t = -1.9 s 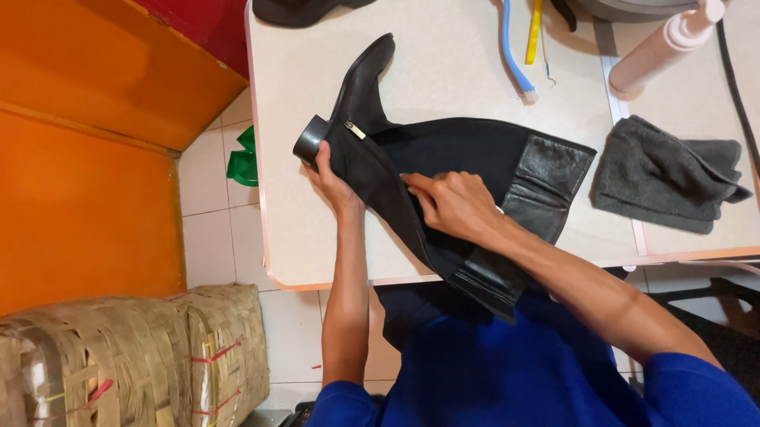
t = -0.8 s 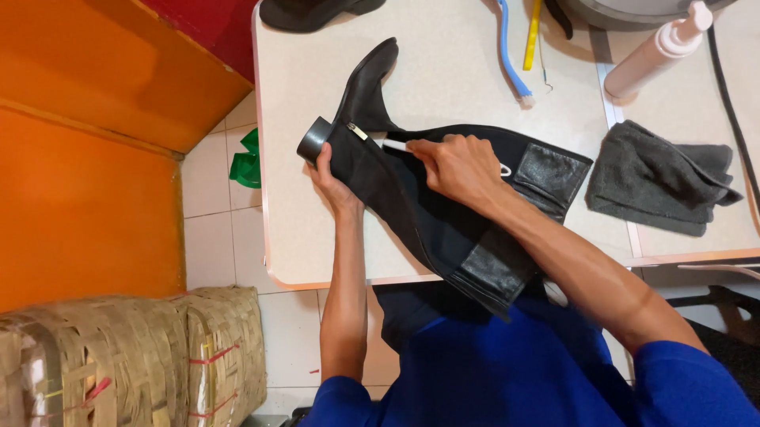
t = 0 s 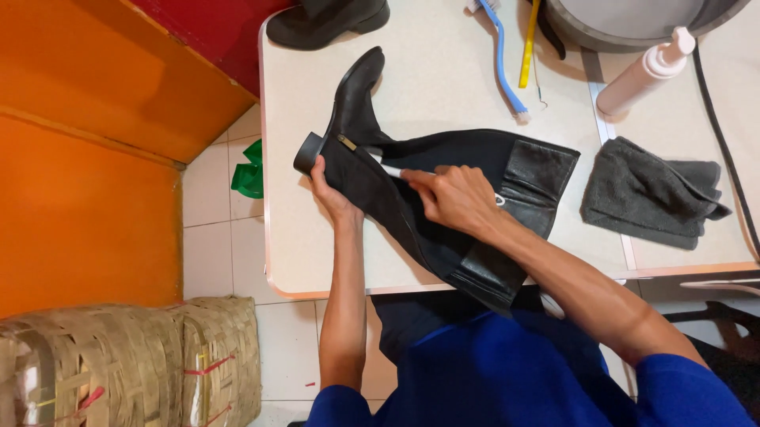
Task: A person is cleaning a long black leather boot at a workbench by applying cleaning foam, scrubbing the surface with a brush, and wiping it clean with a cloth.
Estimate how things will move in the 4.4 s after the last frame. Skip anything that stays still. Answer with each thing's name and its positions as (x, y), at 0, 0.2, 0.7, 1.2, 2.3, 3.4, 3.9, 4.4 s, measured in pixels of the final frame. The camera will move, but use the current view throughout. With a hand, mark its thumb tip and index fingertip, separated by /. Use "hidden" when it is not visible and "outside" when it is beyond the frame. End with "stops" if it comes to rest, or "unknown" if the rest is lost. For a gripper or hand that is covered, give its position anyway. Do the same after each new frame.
white long-handled sponge brush: (422, 178) (418, 185) (425, 204) (476, 198) (546, 176) (434, 165) (404, 178) (413, 166)
right hand: (417, 186)/(405, 178) (410, 194)/(397, 187) (424, 210)/(411, 205) (472, 198)/(464, 195) (570, 167)/(557, 171) (426, 171)/(414, 164) (399, 187)/(386, 180) (406, 175)/(392, 168)

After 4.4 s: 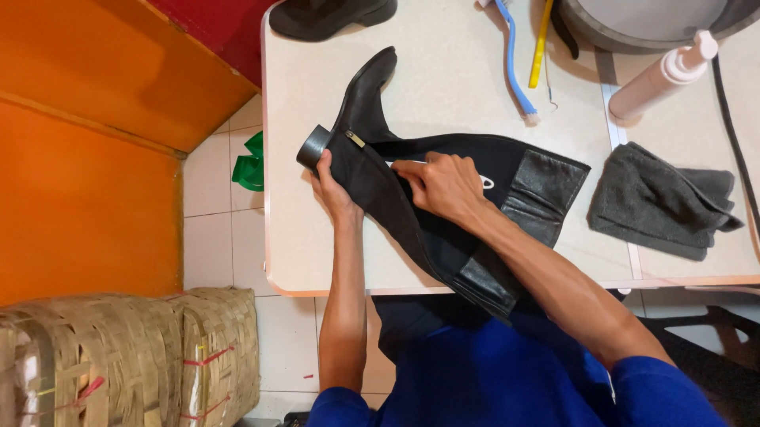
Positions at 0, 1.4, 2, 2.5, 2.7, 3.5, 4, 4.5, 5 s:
long black zippered boot: (410, 209) (414, 209) (412, 212) (418, 205) (414, 204) (415, 198) (412, 203) (411, 198) (410, 193)
white long-handled sponge brush: (416, 166) (437, 180) (423, 191) (499, 175) (497, 177) (611, 98) (613, 91) (605, 96) (602, 100)
left hand: (324, 144)/(324, 148) (326, 143)/(323, 146) (330, 142)/(323, 144) (328, 151)/(321, 142) (324, 152)/(318, 141) (319, 148)/(309, 146) (396, 234)/(395, 213) (464, 243)/(439, 207) (465, 245)/(445, 212)
right hand: (408, 176)/(394, 167) (427, 185)/(418, 181) (413, 201)/(402, 197) (503, 184)/(480, 173) (497, 182)/(478, 158) (615, 127)/(622, 105) (610, 141)/(595, 114) (583, 130)/(583, 113) (545, 147)/(546, 128)

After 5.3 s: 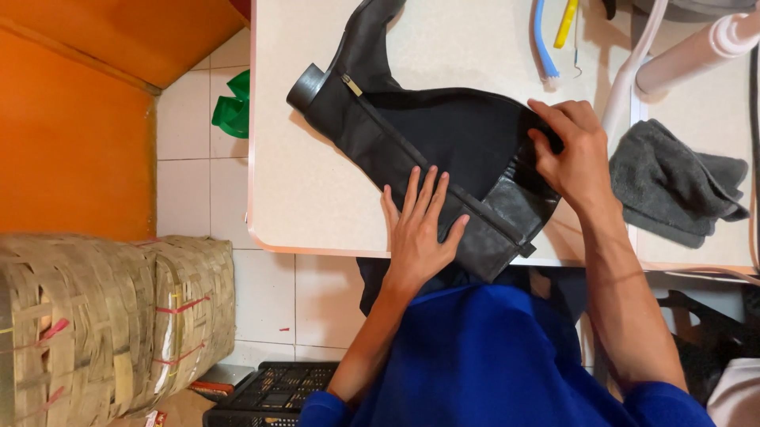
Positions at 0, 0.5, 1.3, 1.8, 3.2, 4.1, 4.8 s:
long black zippered boot: (411, 151) (411, 152) (397, 147) (400, 160) (395, 161) (391, 150) (421, 157)
left hand: (467, 216)/(447, 174) (395, 168)/(394, 152) (334, 62)/(335, 60) (333, 59)/(337, 63) (357, 73)/(335, 67) (348, 71)/(328, 61) (416, 159)/(418, 115)
right hand: (534, 133)/(533, 102) (478, 204)/(479, 204) (355, 85)/(356, 94) (385, 107)/(379, 118) (367, 106)/(363, 93) (430, 167)/(420, 175) (437, 177)/(440, 177)

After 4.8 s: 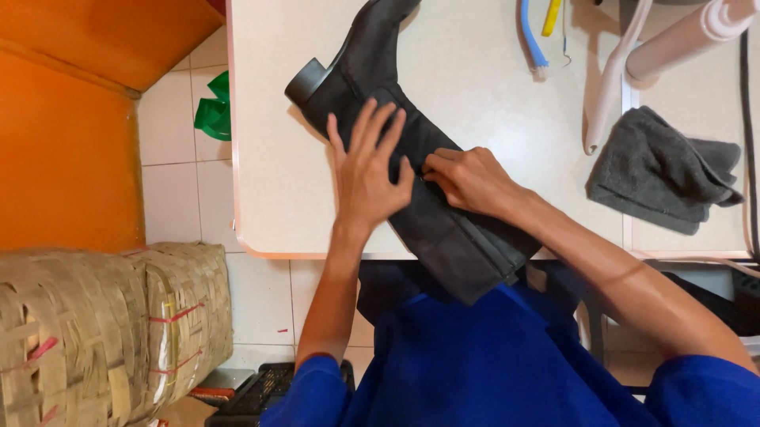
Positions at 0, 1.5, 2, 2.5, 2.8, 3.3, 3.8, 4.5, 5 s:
long black zippered boot: (410, 154) (415, 168) (414, 170) (416, 172) (414, 173) (416, 171) (417, 172) (408, 171) (405, 173)
left hand: (404, 157)/(404, 112) (447, 240)/(412, 147) (449, 224)/(414, 146) (452, 214)/(411, 147) (435, 200)/(412, 146) (430, 207)/(413, 146) (441, 218)/(414, 146) (442, 229)/(394, 142) (402, 182)/(395, 142)
right hand: (427, 174)/(430, 175) (446, 199)/(441, 198) (435, 202)/(429, 192) (412, 172)/(411, 165) (431, 190)/(417, 156) (425, 193)/(436, 182) (442, 195)/(440, 197) (416, 184)/(406, 162) (420, 183)/(416, 183)

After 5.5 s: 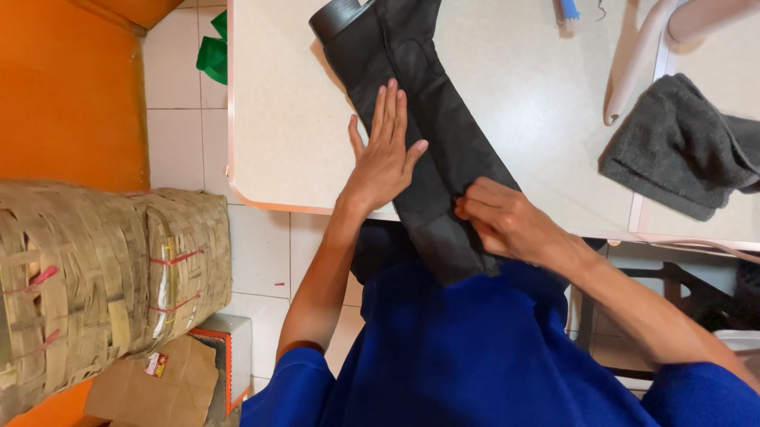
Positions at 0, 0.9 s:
left hand: (424, 141)/(405, 93) (445, 177)/(446, 117)
right hand: (472, 210)/(468, 224) (465, 210)/(455, 174)

